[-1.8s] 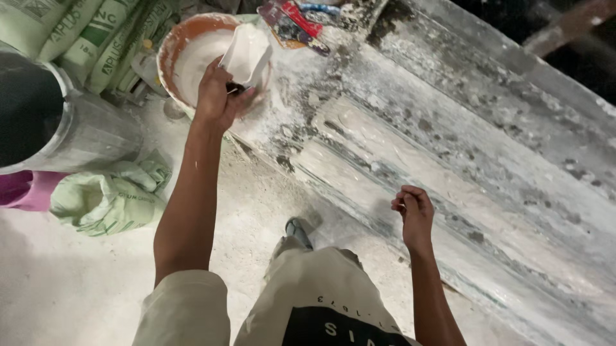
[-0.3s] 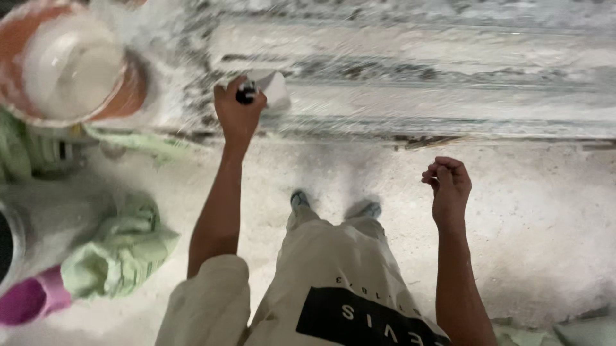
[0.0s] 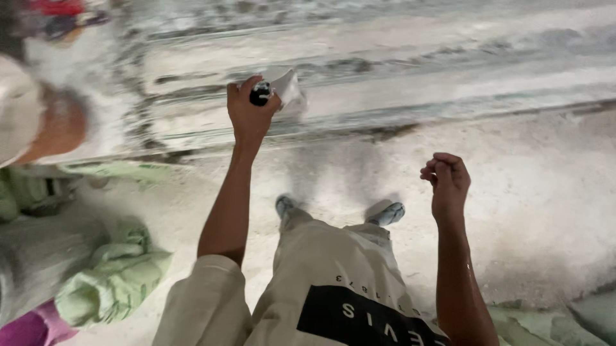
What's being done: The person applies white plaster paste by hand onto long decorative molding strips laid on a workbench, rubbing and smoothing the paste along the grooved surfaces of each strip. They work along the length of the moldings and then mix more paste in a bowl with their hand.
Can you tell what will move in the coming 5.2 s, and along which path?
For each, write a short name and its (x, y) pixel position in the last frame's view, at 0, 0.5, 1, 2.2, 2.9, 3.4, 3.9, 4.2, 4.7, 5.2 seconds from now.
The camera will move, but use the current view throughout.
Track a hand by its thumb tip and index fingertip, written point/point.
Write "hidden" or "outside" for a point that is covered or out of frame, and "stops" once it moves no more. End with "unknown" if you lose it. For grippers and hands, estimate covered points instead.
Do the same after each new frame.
white plastic scoop with black handle: (279, 90) (427, 59) (586, 42) outside outside (565, 54) (413, 90) (310, 98) (150, 58) (49, 110)
left hand: (276, 95)/(261, 77) (428, 65)/(417, 42) (585, 63)/(587, 30) outside outside (594, 48)/(568, 37) (432, 95)/(410, 84) (333, 102)/(307, 96) (167, 68)/(136, 56) (54, 120)/(59, 129)
right hand: (440, 163)/(437, 157) (576, 173)/(573, 165) outside outside outside outside (527, 50)/(517, 51) (436, 38)/(427, 39) (289, 59)/(282, 60) (157, 109)/(131, 92)

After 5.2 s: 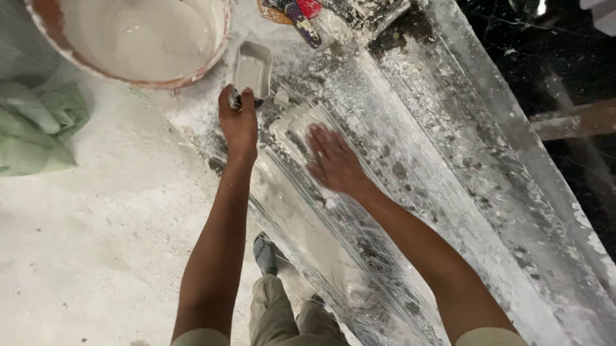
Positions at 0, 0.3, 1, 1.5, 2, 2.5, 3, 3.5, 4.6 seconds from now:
white plastic scoop with black handle: (251, 72) (222, 35) stops
left hand: (248, 87)/(233, 81) (236, 77)/(217, 78) (322, 230)/(300, 203) outside outside outside outside outside outside
right hand: (308, 163)/(310, 132) (306, 145)/(312, 112) (371, 230)/(371, 198) (453, 337)/(448, 301) outside outside outside outside outside

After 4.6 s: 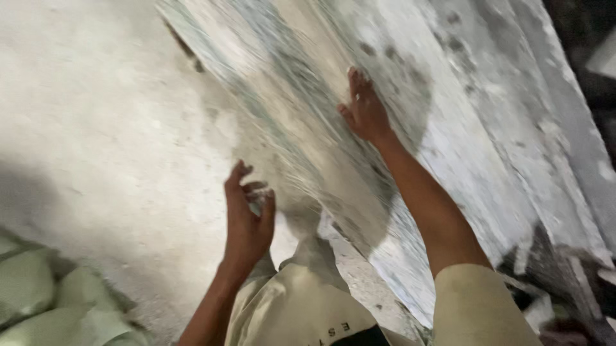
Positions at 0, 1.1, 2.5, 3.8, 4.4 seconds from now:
left hand: (268, 192)/(238, 160) outside outside outside outside
right hand: (340, 102)/(354, 69) outside outside outside outside

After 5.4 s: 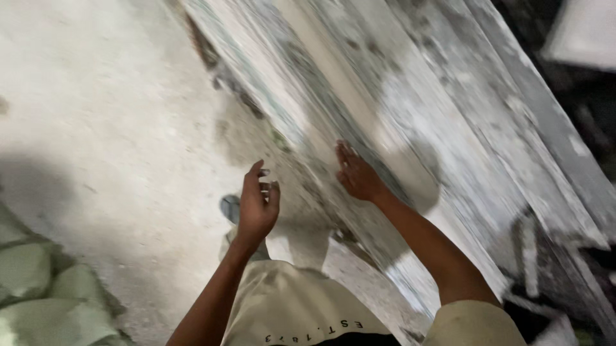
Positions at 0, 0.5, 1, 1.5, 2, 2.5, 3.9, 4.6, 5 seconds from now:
left hand: (275, 184)/(262, 162) (375, 289)/(363, 264) (386, 321)/(375, 296) (371, 326)/(358, 303) (347, 293)/(333, 271) (255, 200)/(241, 182) outside outside outside
right hand: (335, 171)/(337, 144) (417, 281)/(415, 257) (427, 304)/(437, 282) (427, 304)/(432, 282) (368, 238)/(378, 210) (276, 121)/(285, 88) outside outside outside

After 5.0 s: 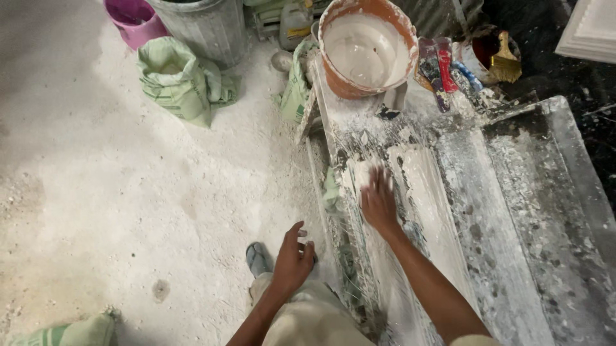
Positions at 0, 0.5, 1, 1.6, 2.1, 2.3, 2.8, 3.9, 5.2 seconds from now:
left hand: (310, 243)/(302, 222) (309, 232)/(300, 211) (312, 239)/(303, 219) (326, 233)/(318, 213) (374, 167)/(384, 154) (376, 172)/(395, 169) (374, 178)/(376, 181) (416, 275)/(434, 284) (425, 344)/outside
right hand: (362, 186)/(374, 165) (349, 169)/(353, 147) (364, 218)/(376, 195) (366, 222)/(380, 198) (411, 153)/(390, 165) (430, 175)/(416, 175) (402, 223)/(389, 220) (395, 284)/(417, 293) outside

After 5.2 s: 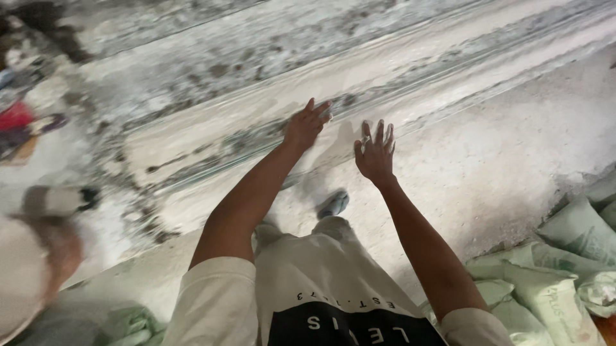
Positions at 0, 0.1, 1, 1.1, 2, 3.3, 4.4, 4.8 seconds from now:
left hand: (323, 123)/(338, 109) (343, 109)/(358, 98) (499, 56)/(507, 45) (510, 54)/(520, 40) (600, 12)/(598, 8) outside outside (601, 15)/(589, 15)
right hand: (353, 138)/(363, 114) (370, 128)/(381, 104) (507, 74)/(520, 54) (517, 68)/(530, 49) outside outside outside outside

